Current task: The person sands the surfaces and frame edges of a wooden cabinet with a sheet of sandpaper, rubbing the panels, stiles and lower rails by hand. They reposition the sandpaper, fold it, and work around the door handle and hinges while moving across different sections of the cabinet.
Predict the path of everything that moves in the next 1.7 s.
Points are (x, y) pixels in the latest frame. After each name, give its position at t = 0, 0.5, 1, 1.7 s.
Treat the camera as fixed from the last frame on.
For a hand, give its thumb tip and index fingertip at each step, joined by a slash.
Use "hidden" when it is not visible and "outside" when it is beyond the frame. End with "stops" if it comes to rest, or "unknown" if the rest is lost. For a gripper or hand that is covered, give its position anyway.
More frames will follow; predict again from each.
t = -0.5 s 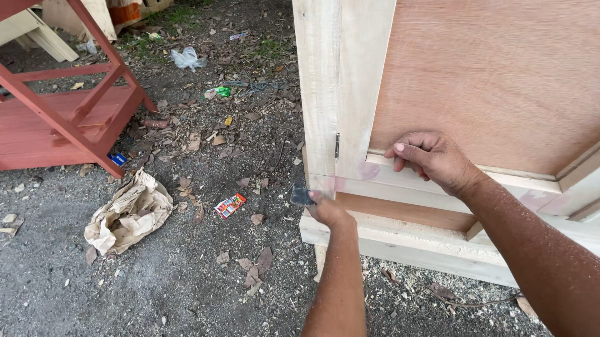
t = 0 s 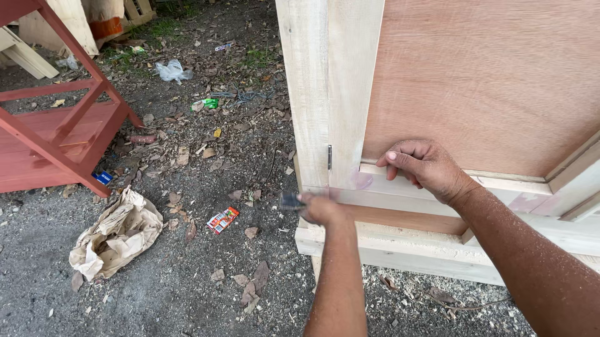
dark gray sandpaper sheet: (292, 200) (292, 196) (297, 172) (298, 208)
left hand: (297, 193)/(308, 193) (295, 184)/(303, 193) (314, 164)/(290, 183) (298, 195)/(301, 194)

